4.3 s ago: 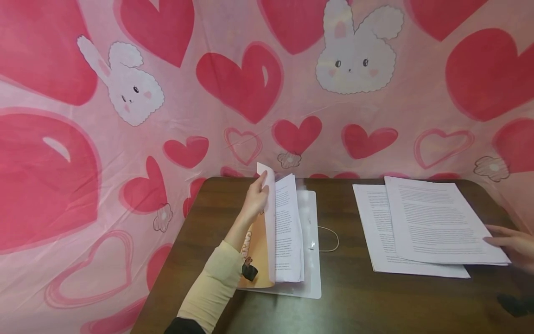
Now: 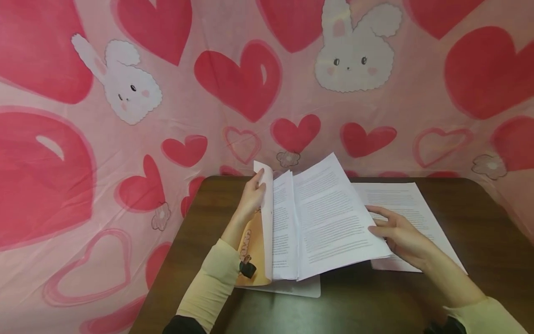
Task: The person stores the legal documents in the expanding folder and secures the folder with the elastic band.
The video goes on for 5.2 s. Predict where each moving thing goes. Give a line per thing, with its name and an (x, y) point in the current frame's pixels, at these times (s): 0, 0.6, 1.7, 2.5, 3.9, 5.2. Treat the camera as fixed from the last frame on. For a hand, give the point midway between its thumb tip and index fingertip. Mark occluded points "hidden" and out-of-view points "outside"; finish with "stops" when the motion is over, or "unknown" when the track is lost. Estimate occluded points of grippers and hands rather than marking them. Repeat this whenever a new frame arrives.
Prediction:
stack of printed white documents: (337, 220) (329, 222) (321, 226) (312, 227) (298, 229) (296, 231)
right hand: (365, 219) (360, 226) (346, 239) (325, 239) (301, 244) (292, 254)

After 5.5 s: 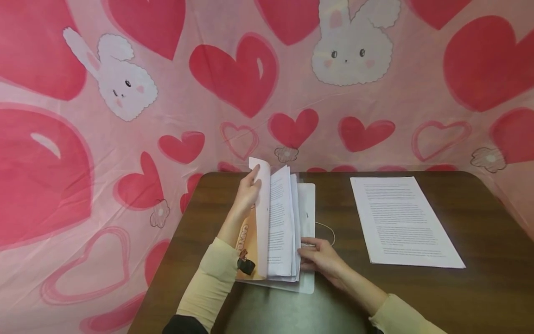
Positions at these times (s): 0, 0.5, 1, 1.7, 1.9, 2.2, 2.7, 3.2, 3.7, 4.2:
right hand: (297, 249) (316, 236) (342, 223) (369, 213) (374, 211) (385, 209) (406, 209) (421, 210) (430, 213) (435, 220)

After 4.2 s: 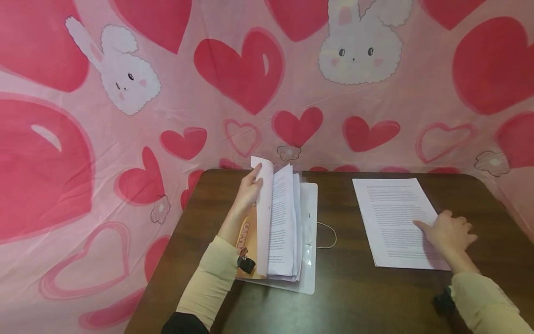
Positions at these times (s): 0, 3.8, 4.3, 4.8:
stack of printed white documents: (405, 222) hidden (346, 231) hidden

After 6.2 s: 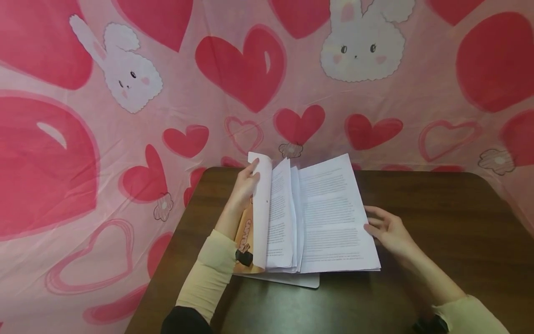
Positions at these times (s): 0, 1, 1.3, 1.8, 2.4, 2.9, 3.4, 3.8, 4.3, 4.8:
orange cartoon expanding folder with elastic loop: (267, 225) (271, 227) (272, 227) (273, 227) (277, 226) stops
stack of printed white documents: (330, 218) (321, 222) (317, 222) (312, 222) (304, 222) (301, 222) hidden hidden hidden hidden
left hand: (259, 165) (262, 166) (263, 167) (263, 166) (262, 167) (262, 169) (265, 170) (270, 171) (277, 175) (282, 178)
right hand: (365, 219) (340, 230) (332, 230) (320, 226) (305, 224) (300, 223) (300, 223) (305, 226) (322, 223) (337, 224)

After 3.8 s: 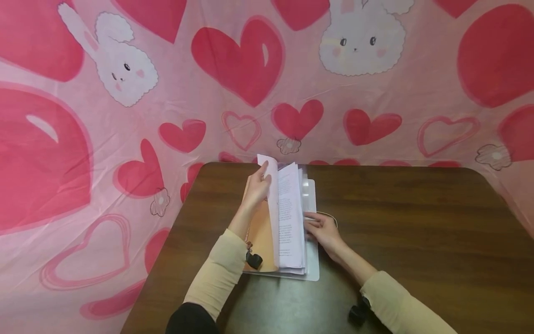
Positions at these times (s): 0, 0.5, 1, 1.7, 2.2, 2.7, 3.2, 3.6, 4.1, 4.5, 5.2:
left hand: (268, 167) (275, 171) (280, 174) (305, 182) (311, 189) (301, 205) (273, 212) (257, 217) (251, 220) unknown
right hand: (303, 222) (320, 219) (336, 220) (347, 225) (346, 226) (346, 226) (344, 227) (342, 229) (339, 234) (331, 224) (318, 217)

